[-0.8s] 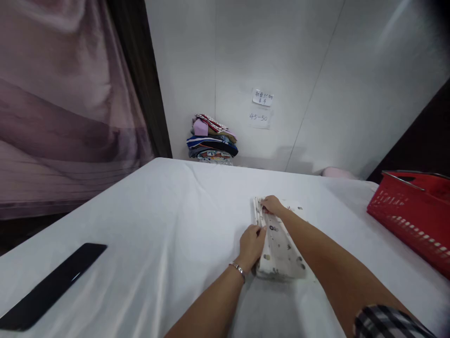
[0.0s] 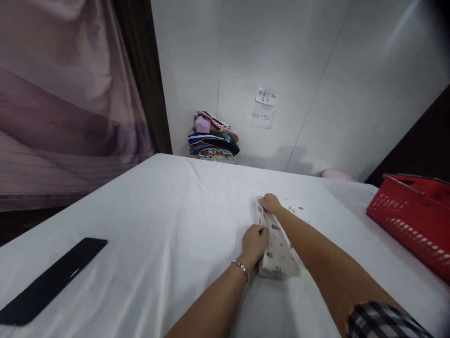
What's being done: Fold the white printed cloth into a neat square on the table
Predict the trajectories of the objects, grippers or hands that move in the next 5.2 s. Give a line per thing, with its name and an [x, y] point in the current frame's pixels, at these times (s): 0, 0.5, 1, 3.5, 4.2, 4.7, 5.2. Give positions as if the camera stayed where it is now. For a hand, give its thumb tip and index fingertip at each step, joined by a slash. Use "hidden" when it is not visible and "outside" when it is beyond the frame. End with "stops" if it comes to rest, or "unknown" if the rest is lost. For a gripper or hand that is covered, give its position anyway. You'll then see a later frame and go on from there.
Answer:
left hand: [264, 229]/[266, 236] [264, 226]/[265, 236] [264, 227]/[265, 237] [263, 228]/[264, 226] [263, 220]/[265, 214] [263, 229]/[266, 231] [263, 233]/[265, 236]

